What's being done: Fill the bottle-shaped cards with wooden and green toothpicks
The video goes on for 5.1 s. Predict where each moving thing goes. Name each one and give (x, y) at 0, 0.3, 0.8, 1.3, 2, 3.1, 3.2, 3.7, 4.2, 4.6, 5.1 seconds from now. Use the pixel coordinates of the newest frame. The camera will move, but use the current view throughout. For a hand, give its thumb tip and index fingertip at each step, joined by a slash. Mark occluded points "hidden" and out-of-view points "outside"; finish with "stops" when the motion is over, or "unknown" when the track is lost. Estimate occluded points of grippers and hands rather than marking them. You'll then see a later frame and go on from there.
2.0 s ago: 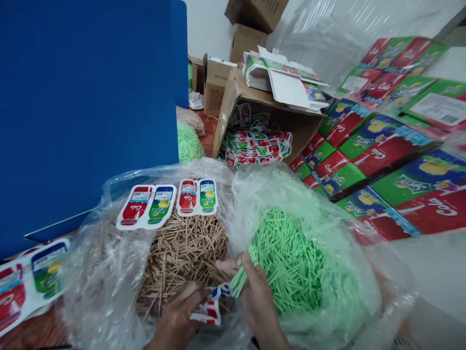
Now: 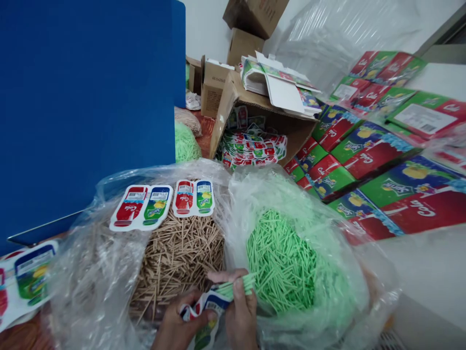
red and green bottle-shaped card: (205, 317) (201, 312) (200, 310) (206, 315) (191, 305) (175, 325) (174, 325) (200, 321) (190, 307) (189, 302) (184, 301)
bunch of green toothpicks: (237, 287) (229, 281) (227, 293) (240, 279) hidden hidden hidden hidden hidden hidden hidden
left hand: (211, 307)/(209, 308) (208, 307)/(207, 307) (210, 293)/(211, 294) (218, 299)/(217, 299) (198, 298)/(203, 291) (169, 323)/(173, 321) (165, 326)/(171, 324) (203, 316)/(203, 321) (190, 303)/(189, 308) (180, 292)/(189, 290) (170, 290)/(179, 289)
right hand: (238, 278)/(224, 281) (219, 277)/(205, 282) (213, 291)/(201, 289) (237, 268)/(222, 275) (217, 312)/(204, 297) (218, 282)/(212, 272) (218, 274)/(213, 273) (205, 280)/(199, 289) (211, 275)/(203, 279) (211, 278)/(202, 283) (207, 283)/(198, 282)

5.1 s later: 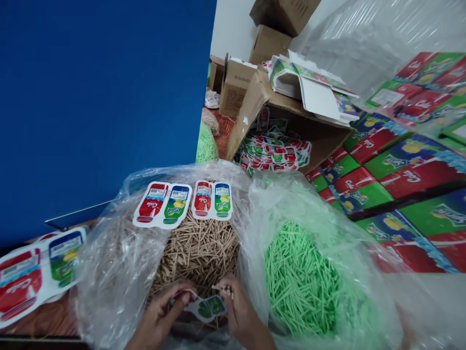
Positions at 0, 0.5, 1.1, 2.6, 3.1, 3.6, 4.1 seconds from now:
red and green bottle-shaped card: (201, 306) (207, 303) (208, 301) (198, 318) (208, 316) stops
bunch of wooden toothpicks: (224, 290) (231, 285) (233, 282) hidden (243, 286) (222, 286) (213, 278)
left hand: (188, 292)/(194, 292) (196, 283)/(202, 285) (200, 282)/(201, 278) (186, 306)/(194, 308) (199, 310)/(196, 316) (207, 311)/(202, 314) (209, 314)/(207, 319)
right hand: (226, 293)/(217, 289) (232, 287)/(223, 287) (232, 284)/(224, 284) (243, 296)/(229, 294) (240, 268)/(236, 277) (218, 273)/(211, 284) (206, 263)/(204, 272)

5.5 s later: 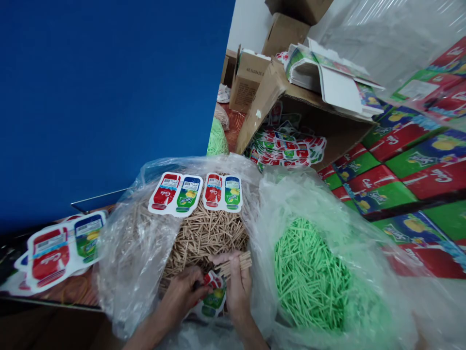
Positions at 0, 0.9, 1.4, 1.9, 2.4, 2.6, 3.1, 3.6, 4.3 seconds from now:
red and green bottle-shaped card: (211, 296) (205, 294) (204, 296) (214, 279) (213, 295) (212, 295) (206, 291) (221, 272) (227, 232)
bunch of wooden toothpicks: (234, 265) (220, 279) hidden hidden hidden hidden hidden hidden hidden
left hand: (208, 287)/(200, 292) (204, 283)/(216, 273) (200, 276)/(212, 267) (198, 278)/(210, 269) (200, 287)/(213, 274) (199, 287)/(212, 276) (183, 287)/(199, 280) (199, 240)/(212, 231) (220, 225)/(216, 215)
right hand: (234, 256)/(220, 261) (211, 284)/(207, 266) (216, 288)/(208, 264) (199, 310)/(197, 311) (223, 268)/(224, 257) (230, 266)/(230, 260) (232, 280)/(234, 256) (248, 288)/(234, 249) (237, 232)/(231, 224)

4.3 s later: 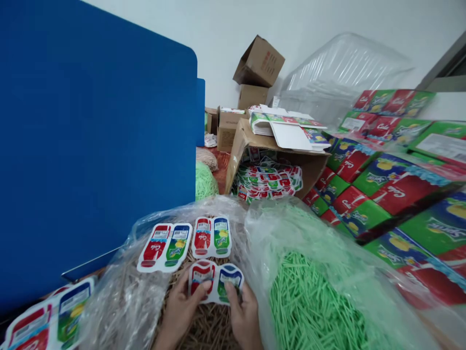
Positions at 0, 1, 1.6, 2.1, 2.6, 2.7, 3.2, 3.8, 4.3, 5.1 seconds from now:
red and green bottle-shaped card: (216, 283) (213, 234) stops
red and green bottle-shaped card: (165, 247) (165, 247) (165, 247) (162, 248) (140, 263) (141, 282) (137, 344) outside outside (181, 349)
bunch of wooden toothpicks: hidden hidden hidden hidden hidden hidden hidden (225, 324) outside outside
left hand: (206, 277)/(205, 265) (209, 221)/(211, 225) (160, 234)/(158, 229) (155, 232)/(152, 232) (123, 249)/(125, 249) (126, 270)/(130, 263) (128, 342)/(136, 306) (148, 345)/(150, 311) outside/(159, 315) (182, 330)/(179, 322)
right hand: (226, 282)/(222, 273) (223, 231)/(221, 234) (217, 242)/(212, 237) (224, 312)/(214, 299) outside outside outside/(228, 346) (232, 337)/(219, 322) outside (244, 339)/(239, 343)

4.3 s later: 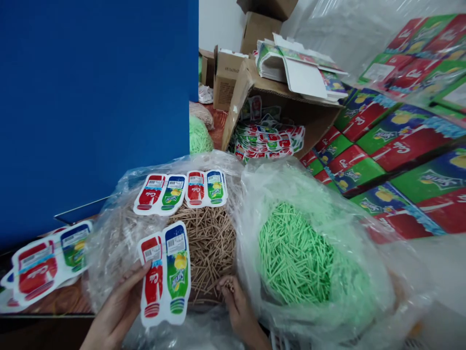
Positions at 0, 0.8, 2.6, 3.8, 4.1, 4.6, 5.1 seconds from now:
red and green bottle-shaped card: (165, 274) (179, 267) (209, 283) hidden hidden hidden (271, 274)
bunch of wooden toothpicks: (226, 287) (234, 272) hidden hidden hidden hidden hidden
left hand: (159, 271)/(157, 248) (179, 258)/(176, 252) (205, 269)/(215, 271) unknown
right hand: (226, 287)/(220, 288) (234, 263)/(229, 266) (212, 279)/(203, 269) (286, 261)/(286, 253) (283, 256)/(284, 256) (284, 257)/(279, 259) (308, 238)/(299, 248)

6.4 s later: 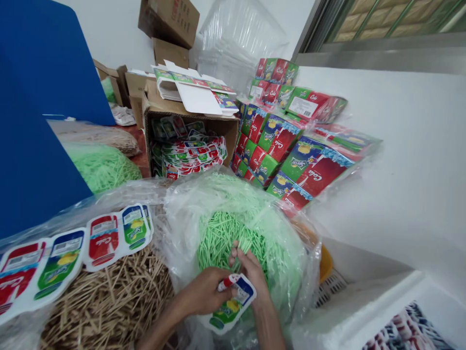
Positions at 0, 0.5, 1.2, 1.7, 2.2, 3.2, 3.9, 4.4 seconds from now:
red and green bottle-shaped card: (230, 301) (174, 310) (176, 331) (185, 308) (199, 314) (200, 323) (191, 313) (183, 309)
bunch of green toothpicks: (242, 249) (239, 259) (223, 273) (222, 281) (213, 277) (209, 284) (222, 277) (214, 282)
left hand: (234, 287)/(234, 295) (181, 287)/(178, 279) (179, 301)/(180, 311) (190, 306)/(187, 320) (198, 311)/(207, 311) (187, 332)/(202, 332) (198, 312)/(199, 310) (191, 307)/(187, 311)
right hand: (238, 248)/(231, 245) (233, 261)/(231, 265) (218, 266)/(213, 268) (217, 272)/(210, 272) (206, 270)/(198, 279) (203, 269)/(206, 271) (221, 272)/(220, 270) (215, 278)/(213, 274)

